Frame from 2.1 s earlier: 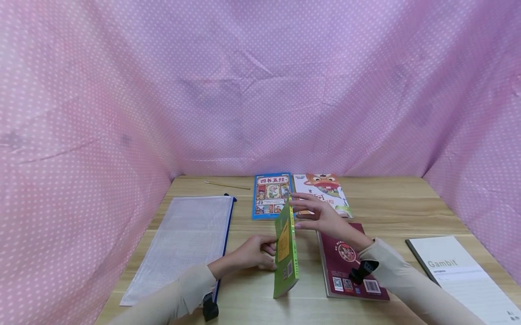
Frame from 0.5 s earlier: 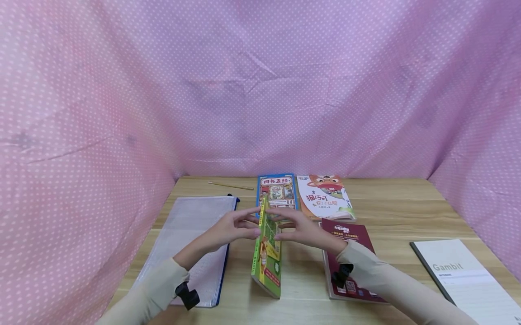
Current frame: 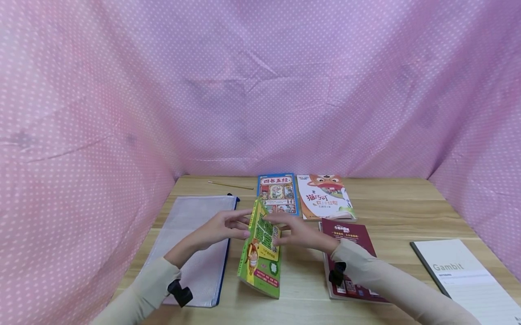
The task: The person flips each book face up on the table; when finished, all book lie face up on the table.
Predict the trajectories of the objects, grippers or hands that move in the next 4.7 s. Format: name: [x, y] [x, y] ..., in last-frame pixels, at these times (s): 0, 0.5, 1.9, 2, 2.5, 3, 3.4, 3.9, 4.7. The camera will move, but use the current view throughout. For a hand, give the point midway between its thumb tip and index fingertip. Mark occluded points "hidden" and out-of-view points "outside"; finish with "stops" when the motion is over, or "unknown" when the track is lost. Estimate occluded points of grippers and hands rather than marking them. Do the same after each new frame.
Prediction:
green book: [261, 248] [260, 250] [272, 256] [273, 256] [276, 255] [280, 255] stops
left hand: [250, 223] [245, 226] [249, 245] [249, 245] [252, 247] stops
right hand: [265, 232] [268, 237] [281, 244] [282, 244] [287, 243] [292, 241] stops

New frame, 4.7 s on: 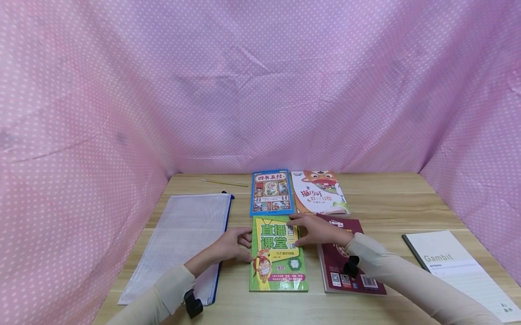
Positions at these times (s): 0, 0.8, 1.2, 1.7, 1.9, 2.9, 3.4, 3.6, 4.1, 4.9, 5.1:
left hand: [252, 246] [275, 237] [297, 242] [316, 247] [321, 249] [325, 257] stops
right hand: [288, 237] [300, 224] [317, 220] [332, 224] [335, 226] [352, 228] [357, 231] [356, 231] [356, 230] [357, 227] [358, 224]

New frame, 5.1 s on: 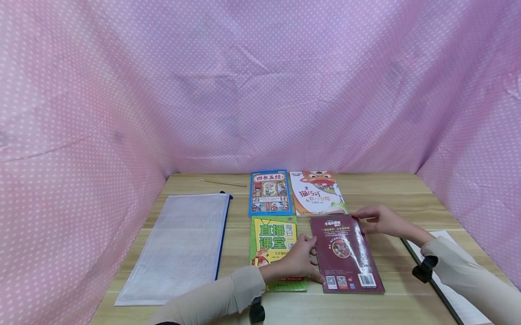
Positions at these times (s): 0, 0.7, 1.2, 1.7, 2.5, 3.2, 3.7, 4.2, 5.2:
maroon book: [345, 251] [345, 249] [344, 246] [341, 245] [334, 244] [329, 244] [324, 242] [315, 243] [304, 246]
left hand: [322, 259] [320, 259] [320, 258] [321, 258] [326, 252] [330, 236] [324, 231] [316, 232] [294, 237]
right hand: [356, 224] [353, 216] [349, 214] [347, 214] [339, 212] [331, 214] [322, 215] [313, 220] [309, 232]

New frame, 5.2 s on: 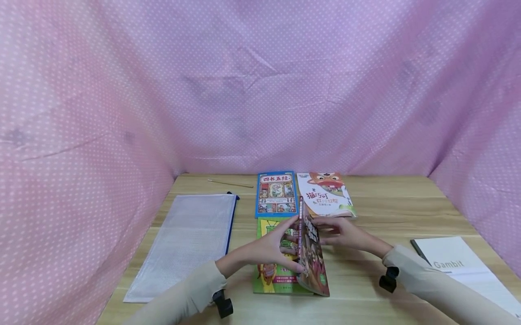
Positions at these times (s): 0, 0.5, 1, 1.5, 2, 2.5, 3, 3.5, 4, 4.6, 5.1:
maroon book: [310, 248] [309, 249] [310, 251] [311, 252] [322, 253] [335, 255] [343, 257] stops
left hand: [301, 240] [295, 244] [289, 248] [289, 250] [301, 252] [314, 256] [321, 258] [324, 258] stops
right hand: [316, 234] [318, 236] [320, 239] [322, 240] [334, 241] [347, 244] [355, 244] stops

